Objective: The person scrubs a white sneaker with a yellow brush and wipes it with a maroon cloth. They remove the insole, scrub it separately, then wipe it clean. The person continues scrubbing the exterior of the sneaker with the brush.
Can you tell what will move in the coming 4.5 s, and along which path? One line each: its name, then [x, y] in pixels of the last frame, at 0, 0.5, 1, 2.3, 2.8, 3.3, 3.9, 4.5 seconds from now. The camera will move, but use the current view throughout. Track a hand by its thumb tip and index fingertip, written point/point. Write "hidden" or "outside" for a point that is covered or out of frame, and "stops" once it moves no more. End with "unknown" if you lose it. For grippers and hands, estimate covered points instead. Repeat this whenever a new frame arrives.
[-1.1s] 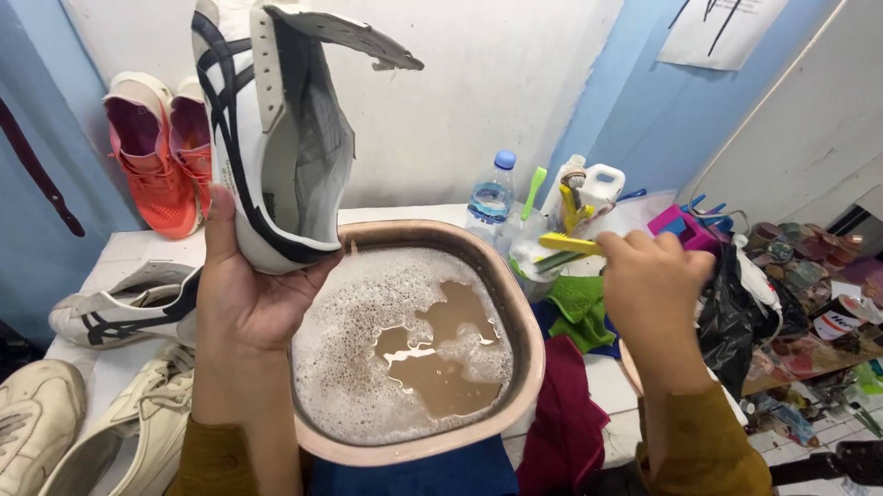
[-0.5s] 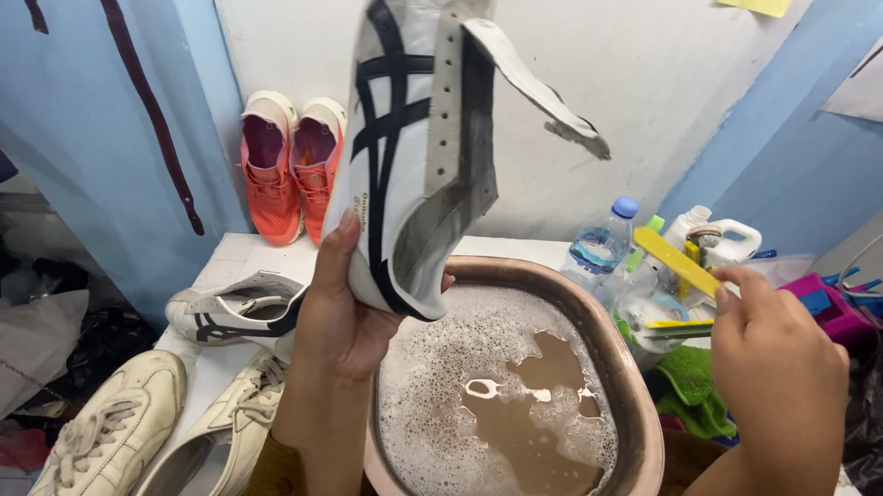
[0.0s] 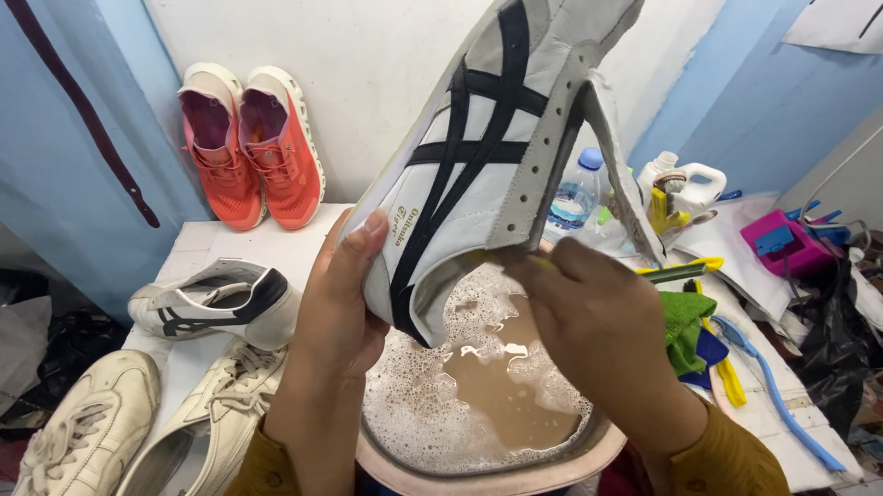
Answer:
white sneaker with black stripes: [483, 158] [504, 173] [518, 176] [531, 191] [536, 203] [529, 206] [528, 204] [513, 184]
yellow brush: [531, 259] [540, 275] [547, 289] hidden hidden [523, 346] [513, 349] [543, 312]
left hand: [378, 218]/[398, 197] [393, 230]/[406, 226] [391, 240]/[409, 229] [387, 247]/[408, 239] [388, 254]/[409, 225] [379, 259]/[397, 231] [387, 259]/[405, 238] [371, 249]/[400, 233]
right hand: [507, 282]/[468, 266] [517, 306]/[489, 278] [529, 325]/[487, 288] [535, 325]/[534, 327] [563, 332]/[560, 328] [565, 348]/[555, 323] [534, 394]/[504, 357] [556, 328]/[553, 295]

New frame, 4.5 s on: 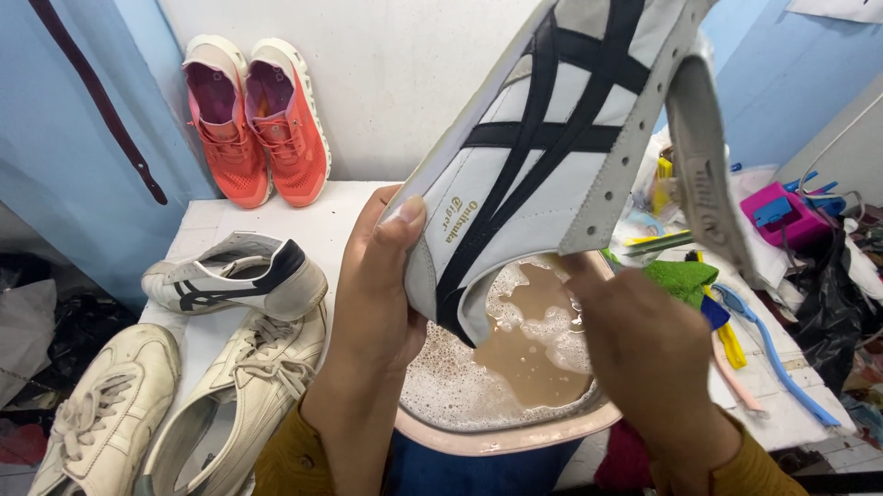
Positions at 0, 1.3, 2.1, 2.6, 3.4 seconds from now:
white sneaker with black stripes: [545, 141] [599, 177] [587, 184] [334, 105] [464, 105]
yellow brush: [568, 269] [500, 360] [503, 338] [645, 225] [622, 227]
left hand: [409, 206]/[431, 194] [417, 236]/[437, 199] [393, 239]/[420, 212] [256, 175]/[310, 126] [355, 175]/[387, 139]
right hand: [582, 283]/[578, 252] [542, 392]/[512, 346] [527, 357]/[511, 326] [708, 256]/[675, 241] [671, 252]/[664, 229]

